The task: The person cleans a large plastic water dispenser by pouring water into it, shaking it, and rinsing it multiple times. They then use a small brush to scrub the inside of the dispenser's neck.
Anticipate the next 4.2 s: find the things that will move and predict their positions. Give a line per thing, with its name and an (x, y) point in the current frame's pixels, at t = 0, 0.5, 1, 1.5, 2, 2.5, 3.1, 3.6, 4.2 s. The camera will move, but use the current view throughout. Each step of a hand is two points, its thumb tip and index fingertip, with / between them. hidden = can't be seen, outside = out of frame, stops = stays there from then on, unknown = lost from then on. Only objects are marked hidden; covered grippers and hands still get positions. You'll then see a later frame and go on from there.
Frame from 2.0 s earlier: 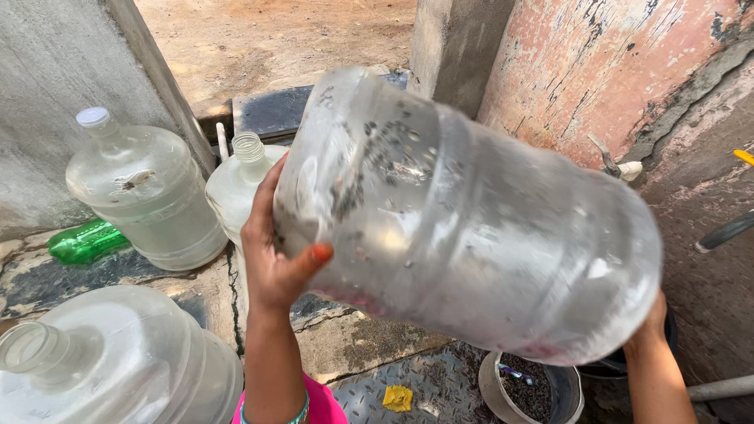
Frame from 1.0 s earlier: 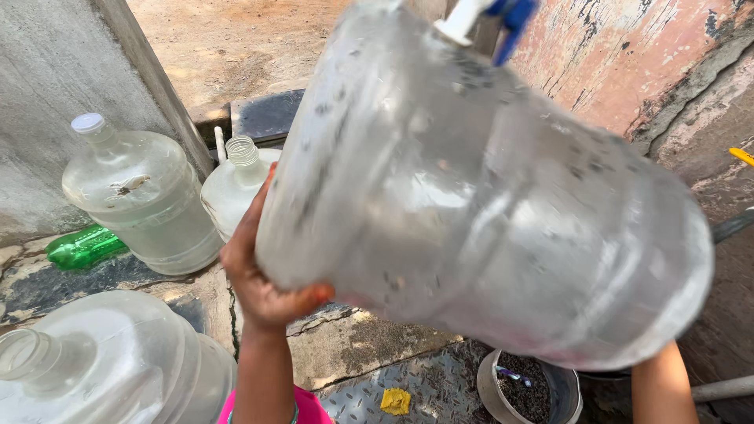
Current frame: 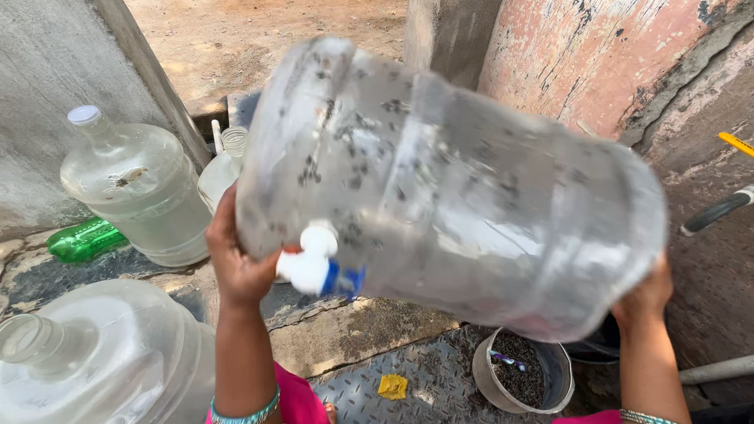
large clear water dispenser jug with blue tap: (448, 194) (417, 250) (457, 191) (424, 252) (488, 186) (424, 260) (446, 198) (436, 235) (440, 182)
left hand: (297, 248)/(262, 181) (307, 223)/(282, 217) (286, 279)/(255, 203) (323, 221)/(292, 218) (340, 290)/(269, 180) (327, 226)/(294, 222) (319, 260)/(273, 183) (325, 223)/(296, 206) (321, 229)/(275, 179)
right hand: (643, 228)/(611, 222) (578, 234)/(563, 249) (661, 222)/(634, 218) (586, 253)/(573, 259) (651, 233)/(626, 227) (577, 257)/(561, 270) (606, 236)/(584, 238) (610, 241)/(588, 251) (602, 238)/(580, 236)

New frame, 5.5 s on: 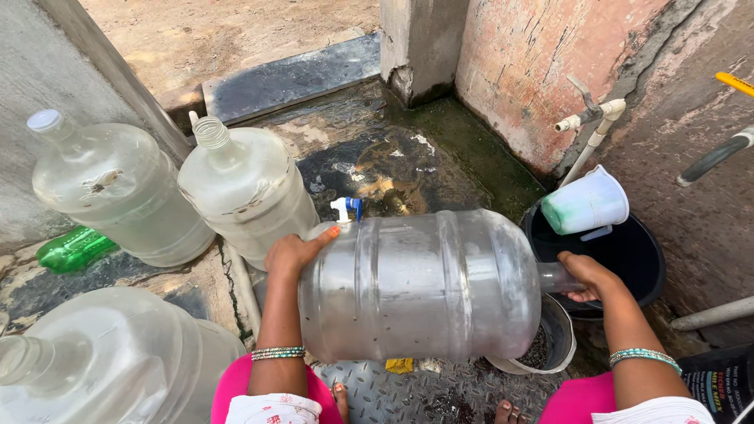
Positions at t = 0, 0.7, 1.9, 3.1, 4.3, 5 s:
large clear water dispenser jug with blue tap: (422, 286) (447, 197) (410, 263) (423, 230) (428, 165) (421, 270)
left hand: (335, 227)/(296, 242) (280, 196)/(264, 199) (324, 217)/(290, 235) (287, 201)/(265, 199) (242, 249)/(228, 182) (319, 212)/(287, 228)
right hand: (558, 247)/(555, 268) (679, 180)/(680, 188) (564, 227)/(554, 241) (598, 213)/(578, 229) (687, 190)/(660, 183) (566, 237)/(564, 261)

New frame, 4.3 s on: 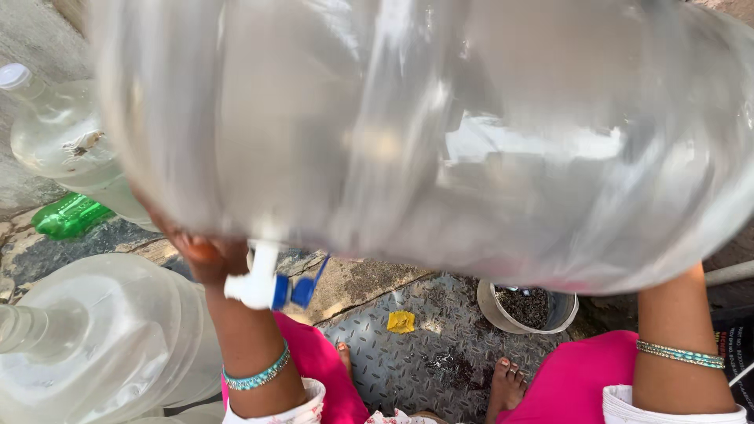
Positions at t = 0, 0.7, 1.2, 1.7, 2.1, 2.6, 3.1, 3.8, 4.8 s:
large clear water dispenser jug with blue tap: (424, 130) (419, 241) (450, 148) (420, 229) (450, 128) (419, 233) (447, 113) (411, 185) (534, 129)
left hand: (223, 220)/(209, 149) (312, 182)/(281, 199) (267, 276)/(162, 175) (315, 181)/(286, 188) (206, 214)/(180, 129) (306, 163)/(287, 187) (225, 251)/(179, 138) (319, 149)/(256, 113) (649, 212)/outside
right hand: (704, 154)/(674, 148) (569, 206)/(566, 231) (718, 130)/(675, 126) (587, 191)/(574, 208) (706, 151)/(676, 133) (584, 201)/(571, 220) (689, 173)/(664, 159) (593, 205)/(573, 208) (482, 148)/(465, 138)

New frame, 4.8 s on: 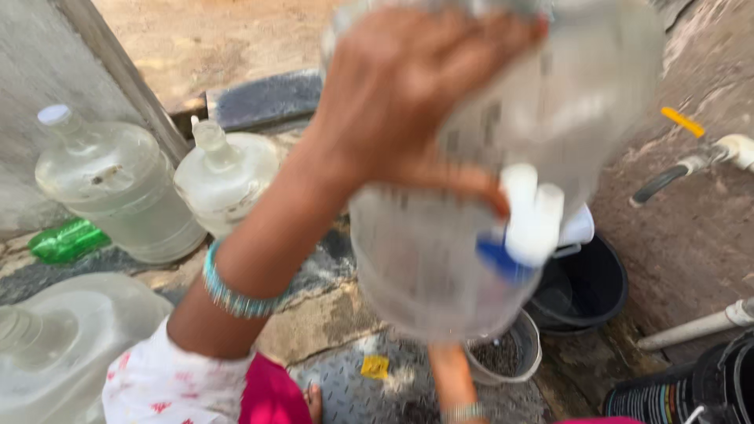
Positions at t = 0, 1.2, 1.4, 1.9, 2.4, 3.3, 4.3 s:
large clear water dispenser jug with blue tap: (483, 177) (516, 174) (518, 183) (554, 162) (572, 176) (549, 197) (569, 161)
left hand: (509, 223)/(547, 21) (529, 276)/(491, 253) (524, 276)/(488, 254) (531, 277)/(496, 253) (529, 283)/(498, 260) (522, 289)/(500, 272) (540, 275)/(522, 259)
right hand: (456, 192)/(442, 184) (536, 291)/(527, 280) (534, 298)/(521, 288) (533, 279)/(532, 262) (530, 254)/(522, 245) (527, 287)/(520, 280) (530, 260)/(520, 249)

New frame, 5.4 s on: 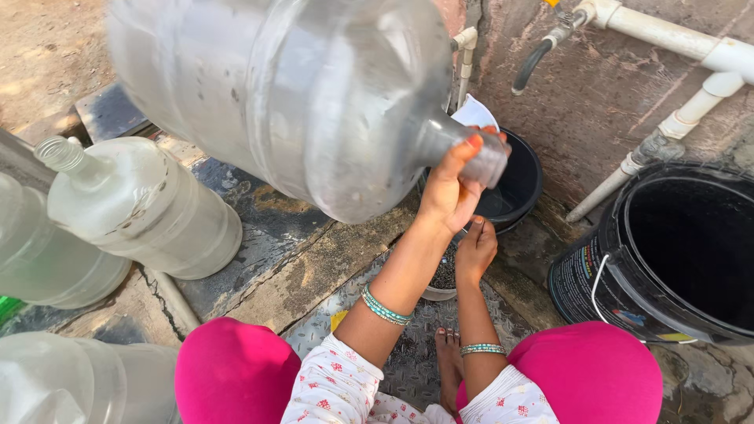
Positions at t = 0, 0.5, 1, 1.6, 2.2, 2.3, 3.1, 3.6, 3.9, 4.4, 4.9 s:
large clear water dispenser jug with blue tap: (289, 88) (364, 202) (352, 214) (352, 214) (352, 214) (352, 214) (352, 214) (352, 214) (352, 214) (354, 215) (357, 207)
white plastic mug with green stain: (475, 115) (475, 115) (449, 125) (454, 164) (321, 101) (274, 97) (268, 77) (260, 82) (256, 76) (396, 110) (420, 190)
left hand: (469, 145)/(477, 133) (335, 143)/(373, 129) (316, 161)/(379, 171) (304, 161)/(371, 167) (282, 130)/(313, 122) (293, 120)/(323, 115) (315, 148)/(341, 155) (322, 153)/(343, 173) (325, 168)/(330, 167) (297, 211)/(285, 207) (299, 235)/(308, 230)
right hand: (479, 219)/(470, 219) (454, 254)/(453, 239) (473, 140)/(518, 123) (491, 172)/(492, 178) (413, 132)/(424, 124) (389, 134)/(398, 124) (385, 123)/(390, 126) (376, 128)/(383, 128) (370, 128)/(378, 126) (431, 153)/(437, 147) (327, 174)/(361, 127)

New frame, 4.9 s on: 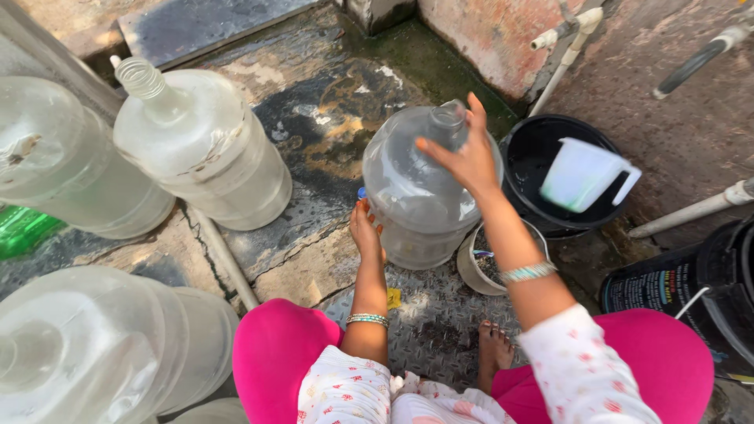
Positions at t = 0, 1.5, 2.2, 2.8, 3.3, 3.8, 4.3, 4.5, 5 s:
large clear water dispenser jug with blue tap: (426, 185) (409, 93) (411, 86) (391, 177) (401, 127) (372, 108) (381, 185) (376, 207) (404, 85)
left hand: (359, 206)/(364, 201) (249, 91)/(228, 79) (174, 108)/(196, 82) (290, 132)/(245, 137) (268, 147)/(220, 95) (183, 107)/(186, 83) (279, 133)/(234, 143) (286, 151)/(245, 167) (246, 138)/(185, 83)
right hand: (424, 147)/(472, 98) (643, 107)/(609, 123) (614, 140)/(589, 122) (547, 174)/(539, 174) (576, 160)/(550, 159) (575, 138)/(557, 137) (538, 175)/(526, 186) (521, 177)/(513, 193) (608, 135)/(592, 115)

